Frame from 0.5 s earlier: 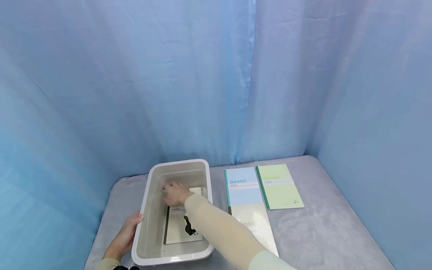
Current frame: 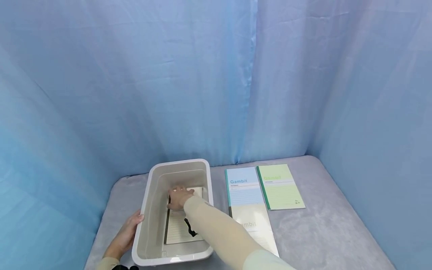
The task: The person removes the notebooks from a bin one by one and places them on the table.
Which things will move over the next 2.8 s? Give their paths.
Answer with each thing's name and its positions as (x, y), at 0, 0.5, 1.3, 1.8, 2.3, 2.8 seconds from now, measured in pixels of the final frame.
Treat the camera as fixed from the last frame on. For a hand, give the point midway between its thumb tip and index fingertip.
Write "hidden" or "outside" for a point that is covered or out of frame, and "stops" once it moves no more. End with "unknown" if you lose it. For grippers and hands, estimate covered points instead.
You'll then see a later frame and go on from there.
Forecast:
beige notebook with dark spine: (186, 215) (185, 215) (185, 221) (186, 226) (184, 226) hidden
right hand: (172, 197) (178, 199) (181, 198) (176, 200) (171, 203) unknown

